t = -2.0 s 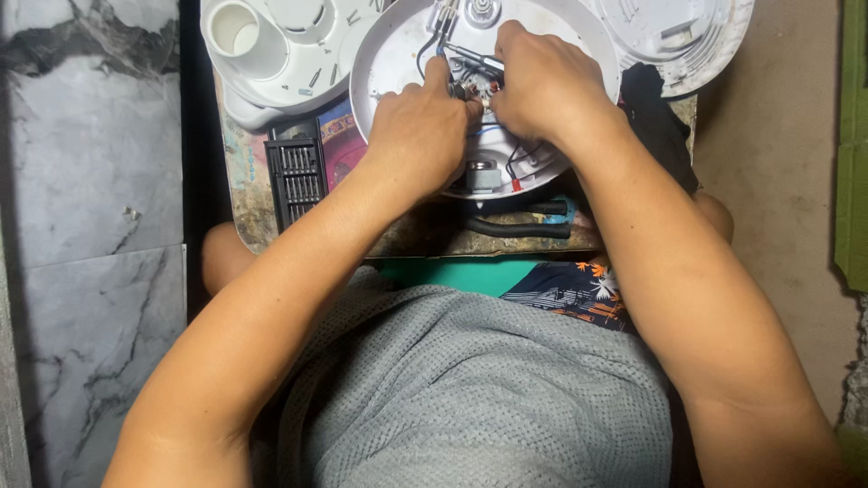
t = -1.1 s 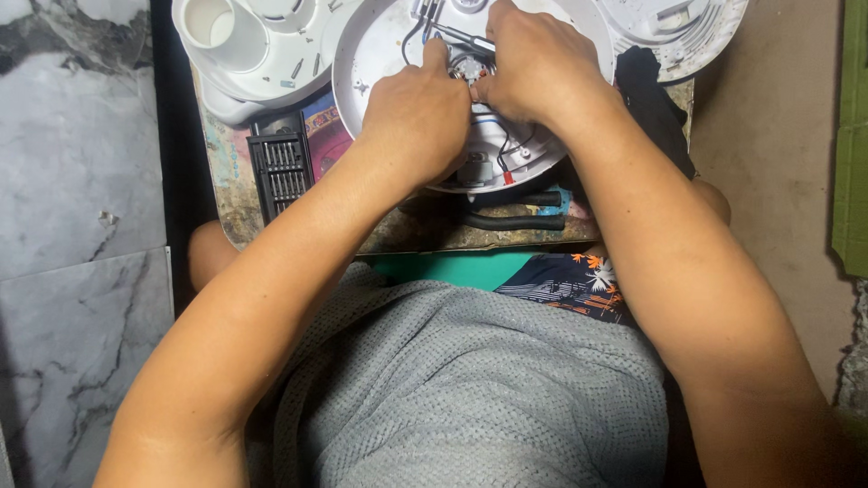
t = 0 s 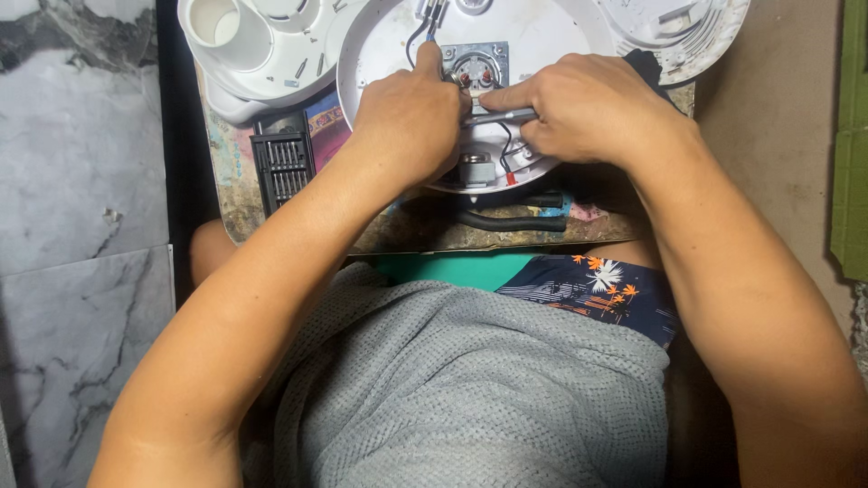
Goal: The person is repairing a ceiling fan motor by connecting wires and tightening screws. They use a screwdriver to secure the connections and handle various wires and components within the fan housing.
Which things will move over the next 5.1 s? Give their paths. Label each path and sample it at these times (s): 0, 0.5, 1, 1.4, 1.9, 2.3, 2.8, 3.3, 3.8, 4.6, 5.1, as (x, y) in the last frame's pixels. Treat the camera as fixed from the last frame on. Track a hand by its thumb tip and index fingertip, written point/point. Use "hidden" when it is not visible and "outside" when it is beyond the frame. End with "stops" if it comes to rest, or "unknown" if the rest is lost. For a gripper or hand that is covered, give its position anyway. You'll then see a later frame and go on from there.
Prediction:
left hand: (439, 129)/(452, 115) (438, 132)/(436, 118) (441, 137)/(436, 122) (436, 129)/(435, 112) (445, 124)/(459, 104) (445, 130)/(468, 99) (435, 126)/(450, 109) (444, 124)/(450, 108) (441, 124)/(440, 113) (444, 122)/(442, 111) (452, 122)/(446, 109)
right hand: (542, 127)/(487, 103) (540, 124)/(484, 100) (535, 114)/(491, 98) (541, 126)/(487, 103) (513, 117)/(511, 94) (506, 119)/(522, 99) (523, 132)/(485, 92) (534, 120)/(477, 89) (525, 125)/(492, 94) (531, 128)/(483, 101) (532, 137)/(482, 104)

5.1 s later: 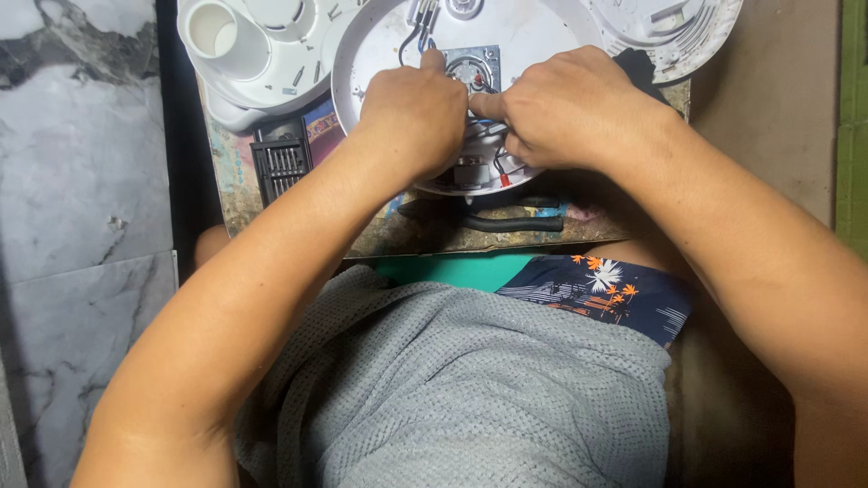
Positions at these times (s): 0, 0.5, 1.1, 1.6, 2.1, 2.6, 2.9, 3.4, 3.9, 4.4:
left hand: (443, 127)/(438, 114) (434, 129)/(429, 120) (448, 144)/(442, 132) (245, 93)/(245, 80) (287, 99)/(288, 83) (280, 95)/(291, 90) (280, 95)/(289, 93) (277, 90)/(286, 86) (259, 62)/(253, 62) (362, 145)/(367, 147)
right hand: (522, 139)/(473, 108) (526, 137)/(475, 107) (529, 135)/(475, 114) (537, 143)/(484, 108) (531, 135)/(482, 104) (527, 136)/(477, 104) (527, 136)/(477, 104) (528, 136)/(479, 106) (532, 142)/(481, 106) (497, 148)/(475, 124)

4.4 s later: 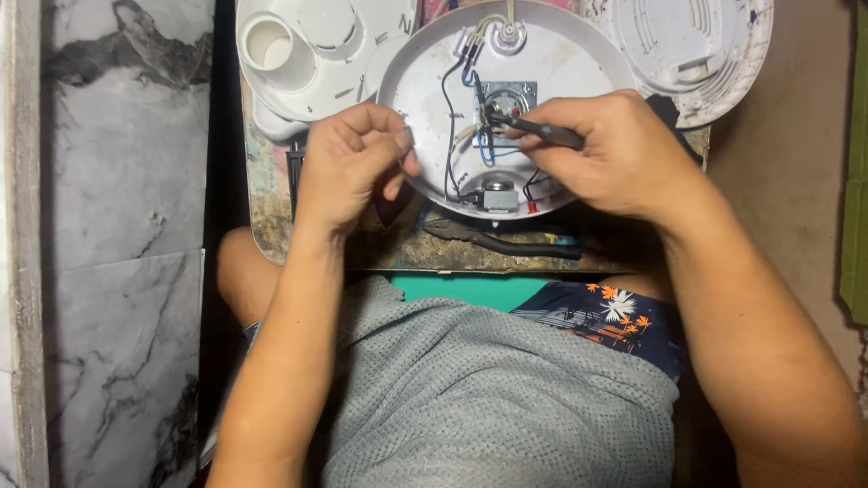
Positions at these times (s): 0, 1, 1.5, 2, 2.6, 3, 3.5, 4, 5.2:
gray precision screwdriver: (549, 133) (547, 86) (605, 113) (574, 125) (531, 139) (547, 138) (521, 142) (514, 141) (536, 141)
small silver screw: (408, 137) (490, 113) (536, 164) (509, 172) (478, 175) (489, 170) (475, 169) (470, 166) (487, 149)
left hand: (405, 140)/(409, 142) (309, 110)/(286, 97) (291, 105)/(285, 93) (307, 110)/(296, 92) (313, 100)/(300, 85) (296, 92)/(293, 84) (316, 114)/(303, 93) (316, 111)/(305, 89) (476, 158)/(479, 144)
right hand: (536, 150)/(516, 126) (503, 111)/(502, 108) (556, 154)/(553, 153) (528, 158)/(522, 156) (490, 169)/(484, 164) (504, 162)/(497, 159) (482, 170)/(481, 167) (478, 168)/(477, 166) (490, 153)/(492, 145)

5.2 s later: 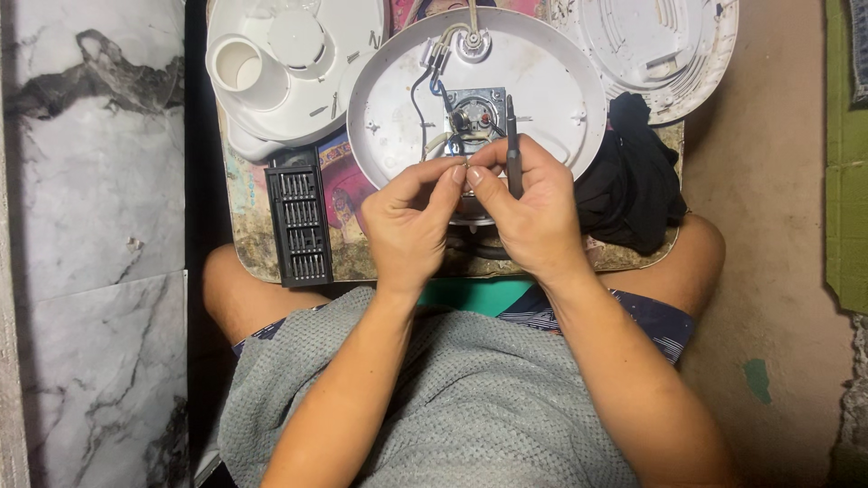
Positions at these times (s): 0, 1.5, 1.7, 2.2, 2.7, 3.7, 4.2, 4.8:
gray precision screwdriver: (514, 156) (515, 178) (509, 178) (508, 178) (521, 175) (492, 102) (472, 109) (474, 103)
white sleeved wire: (437, 142) (437, 142) (437, 142) (437, 142) (437, 142) (427, 127) (426, 129) hidden
small silver screw: (467, 164) (483, 176) (483, 175) (484, 176) (488, 177) hidden hidden hidden
left hand: (457, 173)/(459, 159) (477, 190)/(478, 173) (475, 187)/(474, 169) (472, 187)/(474, 170) (476, 192)/(478, 178) (427, 139)/(426, 115) (431, 133)/(434, 119) (455, 163)/(455, 132)
right hand: (469, 168)/(471, 160) (491, 177)/(498, 165) (494, 176)/(499, 162) (491, 176)/(496, 166) (493, 180)/(503, 175) (479, 121)/(486, 103) (479, 124)/(474, 109) (475, 119)/(472, 104)

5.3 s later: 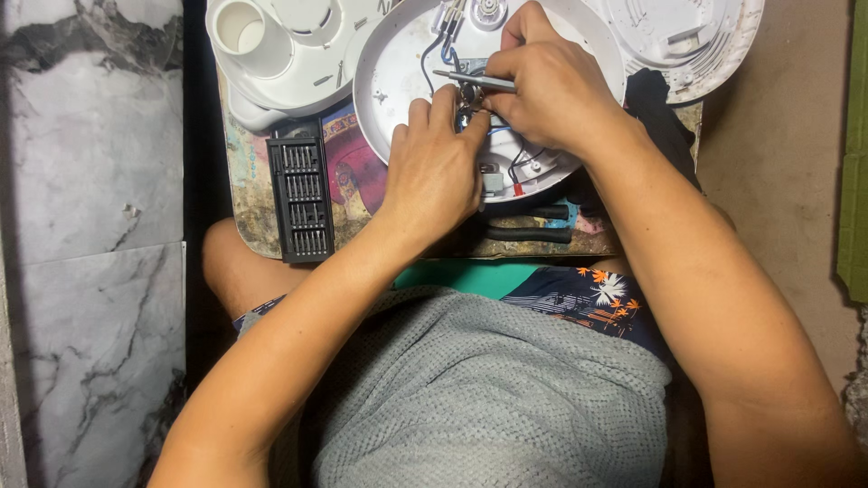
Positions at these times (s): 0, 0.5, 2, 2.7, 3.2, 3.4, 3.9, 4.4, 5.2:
gray precision screwdriver: (491, 83) (483, 55) (490, 48) (498, 43) (573, 24) (544, 62) (521, 75) (514, 80) (493, 100)
right hand: (491, 105)/(491, 77) (487, 82)/(490, 60) (493, 81)/(496, 70) (499, 93)/(508, 75) (573, 46)/(574, 24) (575, 67)/(565, 48) (544, 60)/(530, 53) (537, 63)/(538, 61) (522, 82)/(529, 77)

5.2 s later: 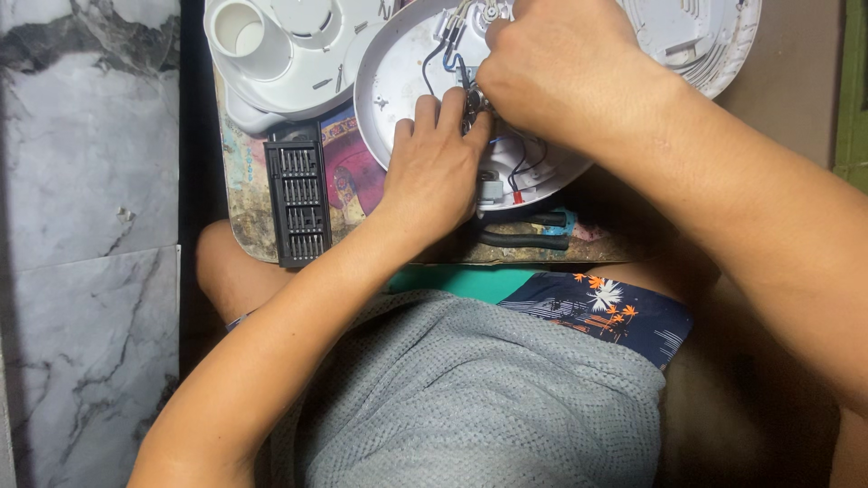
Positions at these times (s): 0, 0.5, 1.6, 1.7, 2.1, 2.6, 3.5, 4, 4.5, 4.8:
gray precision screwdriver: (486, 103) hidden (491, 94) (488, 99) hidden hidden (523, 50) (513, 70) (502, 74) (513, 77)
left hand: (458, 170)/(480, 113) (439, 157)/(441, 102) (450, 125)/(451, 108) (449, 124)/(452, 108) (446, 123)/(452, 110) (444, 128)/(443, 106) (442, 129)/(437, 110) (443, 122)/(437, 110) (445, 118)/(438, 106) (334, 40)/(324, 13)
right hand: (515, 86)/(522, 80) (506, 75)/(512, 74) (530, 76)/(527, 67) (532, 86)/(526, 72) (506, 84)/(507, 80) (516, 99)/(513, 79) (527, 63)/(534, 50) (487, 112)/(507, 88) (486, 110)/(500, 90) (496, 109)/(508, 91)

